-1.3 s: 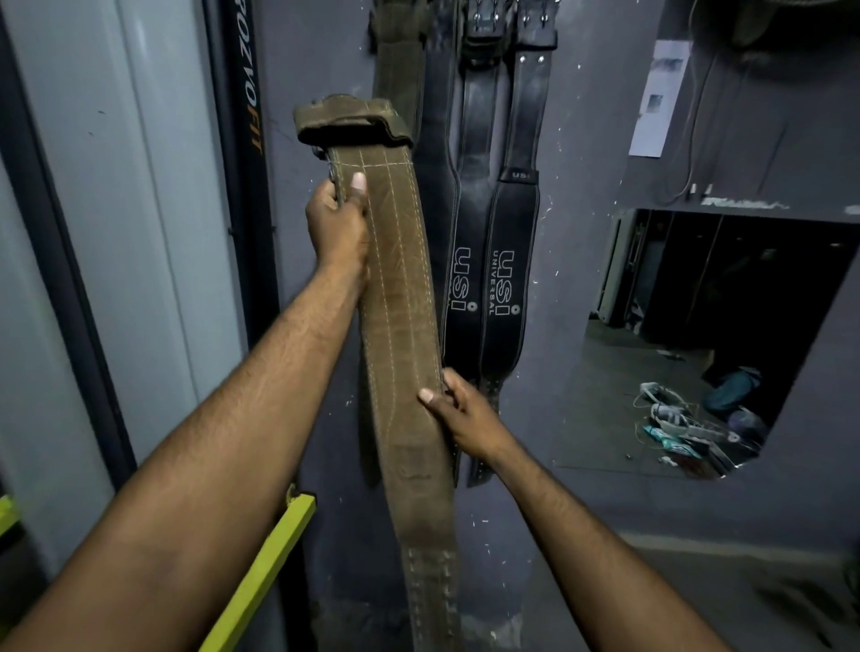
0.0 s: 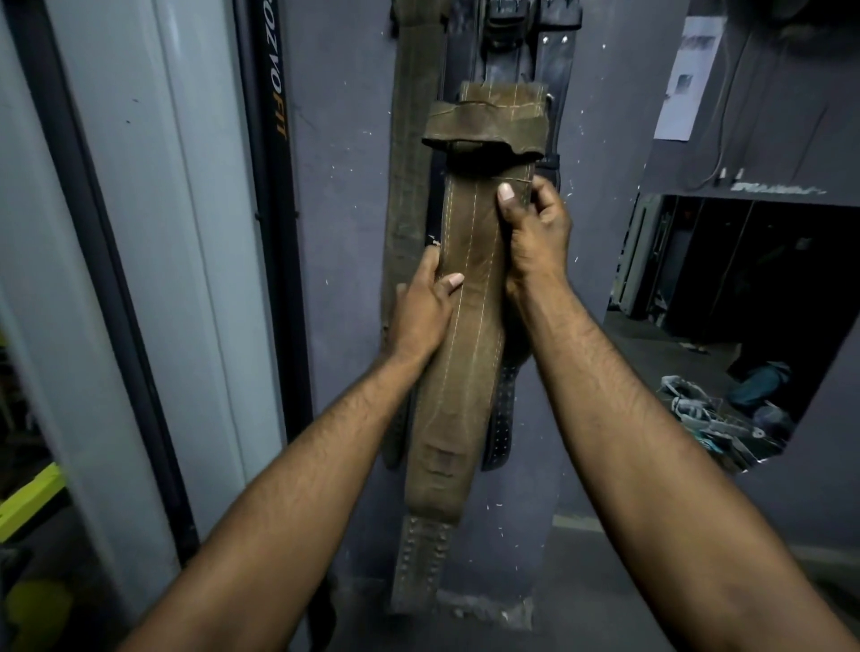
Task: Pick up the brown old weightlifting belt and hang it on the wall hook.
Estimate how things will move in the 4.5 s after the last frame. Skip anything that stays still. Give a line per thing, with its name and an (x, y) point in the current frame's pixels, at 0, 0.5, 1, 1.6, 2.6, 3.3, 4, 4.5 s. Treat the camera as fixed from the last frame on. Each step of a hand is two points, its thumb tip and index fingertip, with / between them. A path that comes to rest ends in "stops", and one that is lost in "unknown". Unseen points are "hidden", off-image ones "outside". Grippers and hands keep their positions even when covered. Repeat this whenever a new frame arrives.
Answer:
brown leather weightlifting belt: (464, 323) (472, 349) (484, 353) (486, 375) (472, 408) (389, 252) (380, 184) (382, 185)
left hand: (462, 274)/(447, 257) (469, 330)/(460, 315) (471, 373)/(467, 358) (447, 307)/(468, 327) (460, 265)/(454, 260) (373, 113)/(356, 91) outside outside
right hand: (496, 197)/(505, 189) (518, 199)/(528, 190) (525, 215)/(534, 204) (520, 234)/(527, 225) (491, 274)/(490, 261) (398, 111)/(413, 81) outside outside

